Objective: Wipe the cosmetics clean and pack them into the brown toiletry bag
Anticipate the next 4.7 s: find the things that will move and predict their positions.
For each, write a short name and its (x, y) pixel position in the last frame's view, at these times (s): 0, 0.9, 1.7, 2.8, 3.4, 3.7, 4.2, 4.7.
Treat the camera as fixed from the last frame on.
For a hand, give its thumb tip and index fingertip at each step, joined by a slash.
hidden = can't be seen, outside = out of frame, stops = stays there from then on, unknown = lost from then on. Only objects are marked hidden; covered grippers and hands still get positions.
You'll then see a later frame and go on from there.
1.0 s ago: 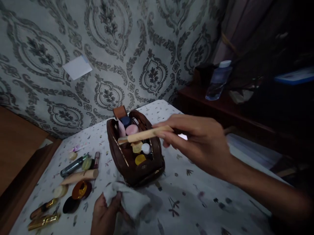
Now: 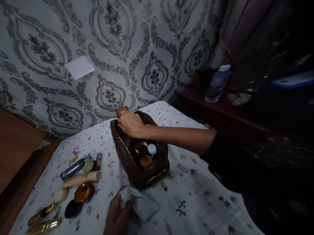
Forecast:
left hand: (134, 193)/(133, 204) (135, 195)/(135, 196) (132, 198)/(132, 204) (136, 193)/(132, 203) (136, 193)/(133, 198) (137, 193)/(133, 203) (137, 194)/(135, 198) (135, 197)/(135, 197)
right hand: (119, 124)/(122, 126) (121, 124)/(120, 122) (121, 132)/(117, 128) unknown

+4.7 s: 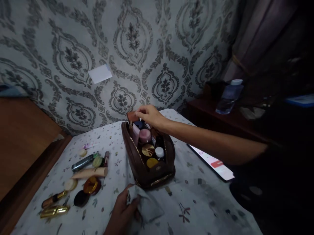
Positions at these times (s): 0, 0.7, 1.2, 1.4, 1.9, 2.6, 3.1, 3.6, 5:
white wiping cloth: (144, 204) (104, 194) (76, 147) (79, 151) (90, 164) (114, 194) (111, 212) (91, 219) outside
pink and white cosmetic tube: (87, 146) (87, 146) (87, 146) (87, 146) (96, 155) (112, 171) (113, 189) (114, 213) (113, 222)
left hand: (140, 195)/(140, 197) (109, 191)/(112, 180) (79, 149)/(80, 145) (88, 148)/(88, 146) (90, 142)/(86, 143) (119, 200)/(109, 180) (120, 214)/(109, 194) (93, 207)/(97, 203) outside/(89, 232)
right hand: (136, 114)/(135, 118) (106, 208)/(113, 221) (112, 195)/(109, 198) (112, 198)/(109, 199) (110, 196)/(108, 197) (113, 175)/(105, 175) unknown

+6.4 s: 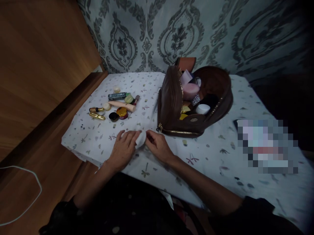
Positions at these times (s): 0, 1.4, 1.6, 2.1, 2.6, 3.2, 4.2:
white wiping cloth: (140, 139) (141, 146) (140, 151) (138, 138) (136, 146) (135, 133) (142, 128)
pink and white cosmetic tube: hidden (147, 127) (143, 130) (143, 135) (143, 141) (141, 134) (146, 136)
left hand: (132, 142)/(140, 132) (127, 151)/(142, 139) (131, 155)/(142, 141) (137, 140)/(143, 129) (142, 129)/(144, 129) (141, 123)/(140, 124) (143, 129)/(141, 131)
right hand: (143, 138)/(144, 141) (146, 131)/(142, 131) (142, 135)/(141, 131) (135, 150)/(134, 138) (135, 152)/(138, 141) (138, 146)/(142, 134) (144, 141)/(143, 132)

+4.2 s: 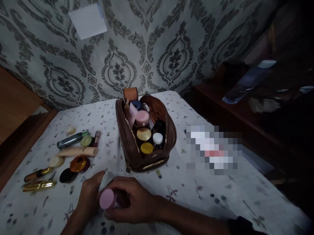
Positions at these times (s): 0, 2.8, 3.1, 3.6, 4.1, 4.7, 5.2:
white wiping cloth: (105, 181) hidden (104, 190) (99, 184) (60, 168) (72, 141) (51, 182)
pink and white cosmetic tube: (109, 200) (150, 122) stops
dark green bottle: (72, 140) (72, 140) (72, 140) (72, 140) (72, 140) (79, 136) (67, 178)
right hand: (103, 223)/(102, 198) (112, 187)/(127, 194) (99, 205)/(110, 206) (101, 188)/(112, 196) (95, 191)/(107, 197) (89, 190)/(100, 195) (87, 193)/(90, 174)

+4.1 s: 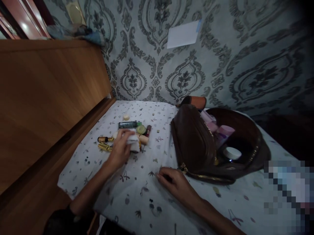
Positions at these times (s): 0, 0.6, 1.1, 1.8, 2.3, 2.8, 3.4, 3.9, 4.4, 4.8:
white wiping cloth: (133, 142) (127, 126) (128, 149) (153, 186) (129, 175) (121, 172) (147, 188) (122, 176) (113, 172) (150, 180)
dark green bottle: (129, 125) (134, 124) (139, 151) (129, 176) (141, 179) (137, 179) (143, 178) (139, 181) (136, 179) (141, 185)
left hand: (126, 144)/(135, 134) (127, 128)/(131, 121) (128, 154)/(137, 144) (143, 191)/(155, 177) (131, 184)/(133, 167) (122, 179)/(122, 170) (138, 185)/(148, 174) (126, 185)/(124, 172) (115, 174)/(114, 172) (151, 191)/(152, 175)
right hand: (156, 173)/(164, 184) (151, 170)/(157, 179) (154, 171)/(154, 157) (153, 190)/(156, 186) (149, 191)/(151, 186) (150, 189)/(152, 183) (152, 186)/(152, 176) (151, 190)/(151, 182) (151, 188)/(151, 180) (151, 195)/(152, 187)

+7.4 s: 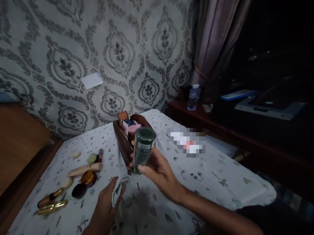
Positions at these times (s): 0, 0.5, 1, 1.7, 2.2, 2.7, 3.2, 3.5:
white wiping cloth: (119, 189) (117, 190) (116, 191) (116, 190) (117, 187) (111, 185) (74, 175) (90, 157)
dark green bottle: (143, 149) (140, 126) hidden hidden hidden (129, 130) stops
left hand: (120, 192)/(119, 177) (117, 190)/(118, 182) (116, 190)/(116, 183) (116, 188)/(117, 184) (118, 183)/(119, 178) (112, 182)/(115, 185) (75, 169)/(81, 170) (90, 157)/(92, 149)
right hand: (137, 164)/(136, 153) (142, 129)/(142, 120) (130, 133)/(124, 132) (128, 128)/(128, 132) (127, 130)/(125, 129) (123, 187)/(123, 195) (102, 181)/(106, 185) (103, 184)/(107, 186)

